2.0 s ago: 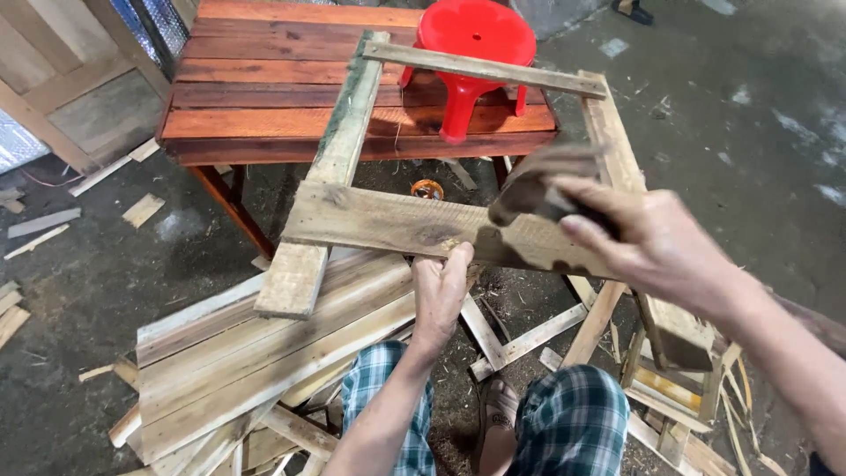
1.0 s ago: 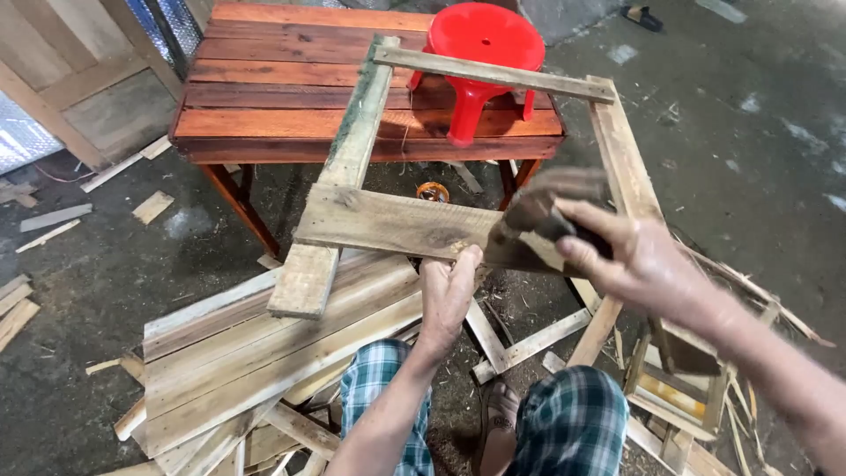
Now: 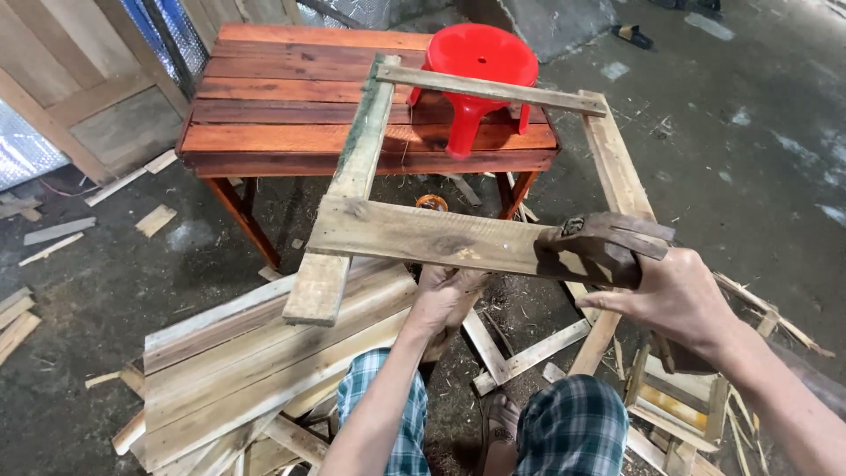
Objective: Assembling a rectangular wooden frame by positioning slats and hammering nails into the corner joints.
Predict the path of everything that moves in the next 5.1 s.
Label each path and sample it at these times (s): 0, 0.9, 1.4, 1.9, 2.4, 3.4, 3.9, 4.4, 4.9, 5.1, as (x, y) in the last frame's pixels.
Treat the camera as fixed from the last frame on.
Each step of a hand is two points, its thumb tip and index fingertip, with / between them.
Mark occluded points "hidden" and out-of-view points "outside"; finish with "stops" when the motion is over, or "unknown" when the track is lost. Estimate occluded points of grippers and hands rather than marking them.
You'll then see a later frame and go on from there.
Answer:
rectangular wooden frame: (492, 245) (493, 246) (466, 247) (463, 265) (474, 263) (487, 239) (492, 240) (500, 242) stops
claw hammer: (628, 271) (782, 291) (604, 471) (548, 367) hidden hidden hidden hidden hidden hidden
wooden support stick: (447, 331) (449, 329) (475, 305) (464, 312) (465, 304) (469, 282) (475, 281) (471, 307) (464, 307) (473, 301)
left hand: (484, 274)/(483, 255) (486, 269)/(492, 253) (461, 268)/(457, 255) (442, 282)/(443, 275) (454, 285)/(455, 274) (459, 251)/(472, 232) (466, 247)/(478, 232) (481, 258)/(491, 247) stops
right hand: (584, 303)/(601, 235) (731, 268)/(746, 273) (593, 406)/(591, 406) (539, 336)/(533, 350) (516, 370)/(515, 368) (512, 250)/(507, 248) (518, 255)/(517, 251) (528, 252)/(524, 252) (527, 259)/(516, 250) (539, 258)/(525, 250)

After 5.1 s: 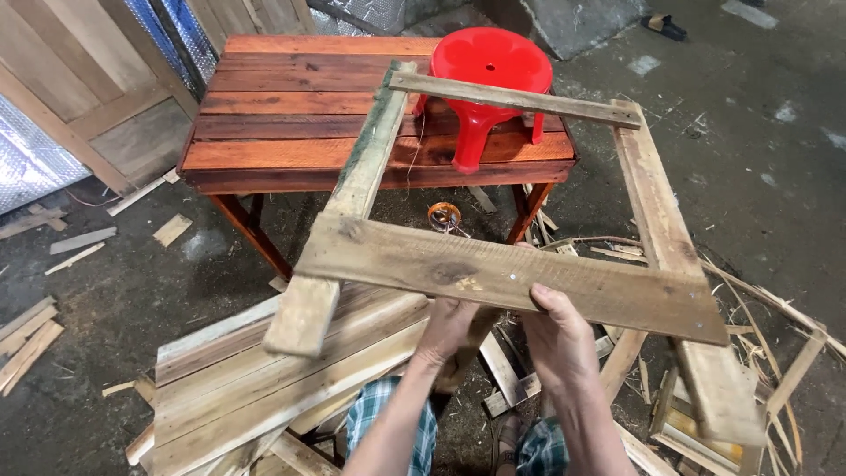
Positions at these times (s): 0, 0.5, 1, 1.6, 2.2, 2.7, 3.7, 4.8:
rectangular wooden frame: (505, 275) (516, 278) (515, 274) (504, 269) (486, 258) (462, 247) (475, 255) (438, 251)
wooden support stick: (473, 337) (477, 352) (479, 350) (487, 340) (483, 336) (483, 327) (497, 328) (481, 330)
left hand: (486, 288)/(496, 278) (526, 310)/(531, 303) (499, 326)/(499, 305) (487, 307)/(485, 309) (468, 291)/(461, 279) (450, 277)/(430, 268) (449, 288)/(429, 266) (429, 283)/(411, 274)
right hand: (546, 293)/(532, 280) (554, 287)/(541, 275) (551, 273)/(532, 250) (623, 370)/(590, 343) outside/(677, 469) outside outside outside

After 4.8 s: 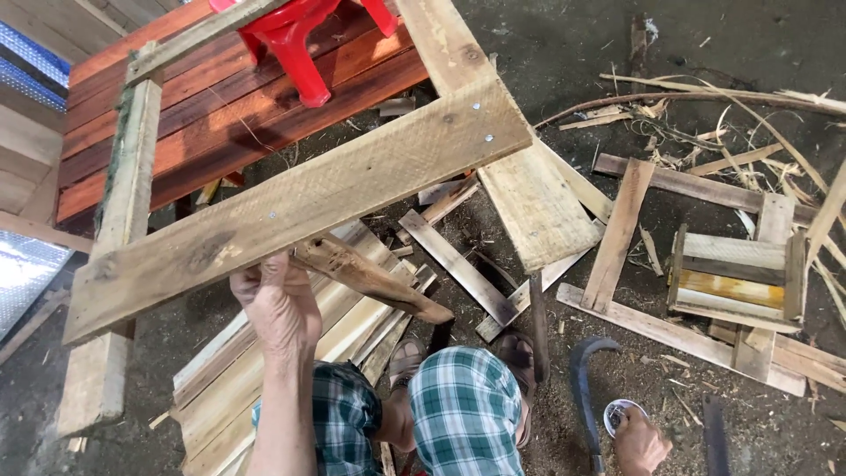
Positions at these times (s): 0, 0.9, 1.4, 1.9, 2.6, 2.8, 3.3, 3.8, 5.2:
rectangular wooden frame: (275, 213) (285, 209) (335, 194) (319, 198) (375, 183) (349, 188) (307, 197) (309, 191) (287, 201)
wooden support stick: (368, 278) (365, 276) (381, 275) (371, 276) (384, 280) (358, 268) (320, 276) hidden (313, 278)
steel nail: hidden hidden hidden (574, 414) (354, 305) (284, 270) hidden hidden hidden
left hand: (280, 251)/(249, 249) (291, 251)/(268, 269) (342, 268)/(338, 235) (314, 242)/(304, 240) (377, 237)/(355, 218) (349, 249)/(314, 220) (299, 262)/(316, 252) (321, 258)/(315, 245) (269, 255)/(304, 241)
right hand: (625, 423)/(632, 413) (632, 428)/(626, 414) (671, 372)/(670, 349) (587, 414)/(598, 391) (329, 247)/(293, 260) (298, 256)/(282, 247) (327, 248)/(318, 242) (270, 247)/(260, 241) (336, 239)/(344, 227)

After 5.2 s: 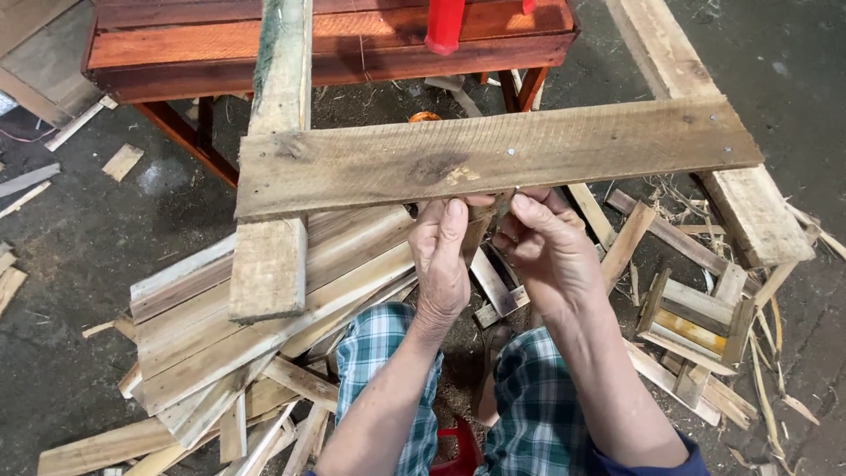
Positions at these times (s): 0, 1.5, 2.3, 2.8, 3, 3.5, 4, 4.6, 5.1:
rectangular wooden frame: (504, 152) (531, 116) (467, 151) (488, 152) (487, 153) (455, 162) (509, 159) (472, 166) (492, 148)
small floral bowl of nails: hidden (564, 425) (584, 377) (546, 339) (527, 330) (528, 318) (552, 304) (547, 284) (536, 307)
wooden support stick: (481, 231) (490, 225) (490, 238) (495, 266) (477, 258) (463, 255) (490, 246) (470, 229) (460, 236)
left hand: (463, 198)/(495, 195) (461, 228)/(450, 188) (464, 211)/(432, 168) (499, 242)/(493, 221) (483, 233)/(470, 219) (473, 226)/(463, 214) (490, 221)/(490, 211) (477, 234)/(475, 211) (526, 283)/(542, 242)
right hand: (514, 202)/(514, 192) (595, 430)/(597, 430) (614, 393)/(613, 397) (616, 354)/(599, 326) (583, 337)/(565, 318) (584, 317)/(569, 296) (623, 307)/(607, 280) (608, 283)/(585, 271) (588, 297)/(566, 283)

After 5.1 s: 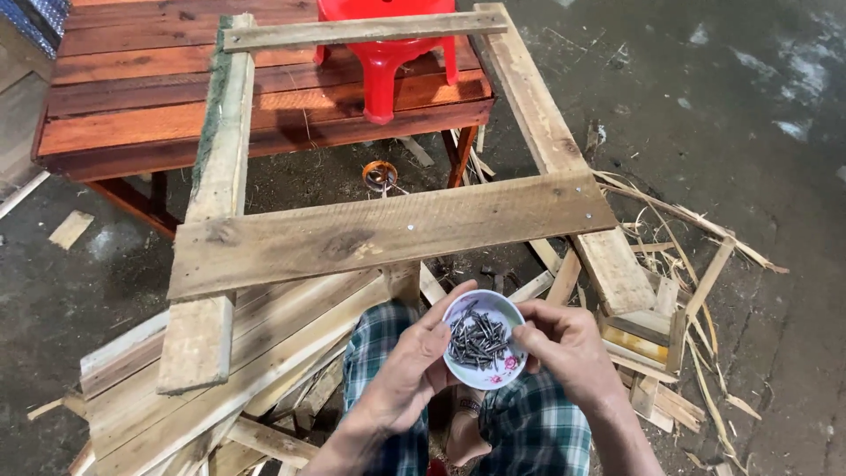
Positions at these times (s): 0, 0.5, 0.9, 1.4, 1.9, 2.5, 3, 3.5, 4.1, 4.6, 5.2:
rectangular wooden frame: (403, 227) (403, 227) (403, 227) (403, 227) (403, 227) (403, 227) (403, 227) (403, 227) (403, 227) (403, 227) (428, 221)
small floral bowl of nails: (482, 340) (478, 352) (484, 355) (475, 345) (491, 346) (514, 357) (515, 357) (321, 359) (261, 359) (239, 362) (239, 362)
wooden support stick: (403, 282) (403, 282) (403, 282) (403, 282) (403, 282) (403, 282) (403, 282) (403, 282) (403, 282) (403, 282) (417, 295)
steel nail: hidden hidden hidden hidden hidden (527, 307) (545, 293) (622, 278) (614, 292) (587, 248) (490, 184)
left hand: (452, 327)/(471, 286) (440, 346)/(478, 302) (447, 349)/(480, 306) (439, 333)/(477, 297) (468, 329)/(496, 297) (479, 335)/(514, 308) (476, 339)/(509, 311) (248, 346)/(274, 337) (248, 363)/(256, 370) (373, 300)/(362, 296) (418, 247)/(416, 235)
right hand: (513, 330)/(496, 319) (493, 358)/(457, 343) (479, 370)/(466, 352) (498, 317)/(498, 322) (473, 348)/(476, 344) (528, 305)/(523, 307) (550, 292)/(545, 292) (625, 275)/(617, 271) (618, 291)/(608, 287) (594, 252)/(587, 243) (493, 193)/(491, 189)

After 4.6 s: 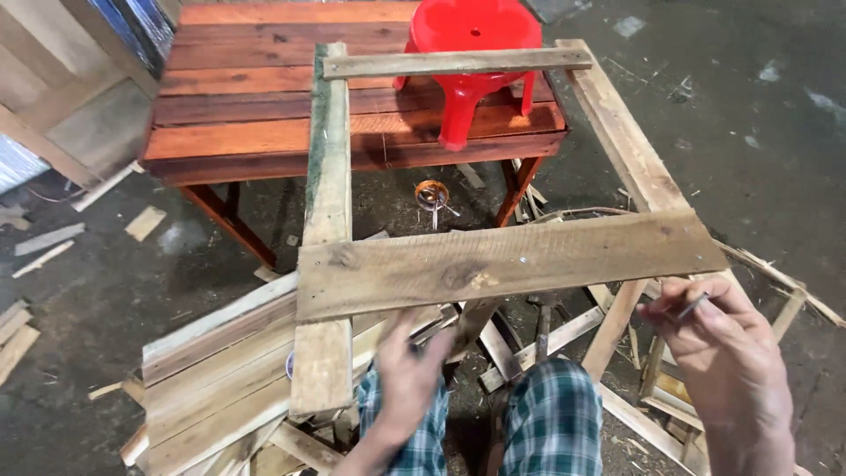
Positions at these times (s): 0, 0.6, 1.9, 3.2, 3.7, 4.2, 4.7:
wooden support stick: (473, 324) (488, 329) (482, 327) (494, 320) stops
steel nail: (693, 305) (583, 226) (584, 223) (503, 257) (500, 258) stops
left hand: (443, 328)/(434, 324) (494, 281)/(493, 268) (491, 273)/(486, 258) (520, 284)/(498, 257) (513, 278)/(497, 256) stops
right hand: (702, 310)/(692, 299) (586, 236)/(582, 231) (587, 230)/(587, 225) (509, 255)/(506, 253) stops

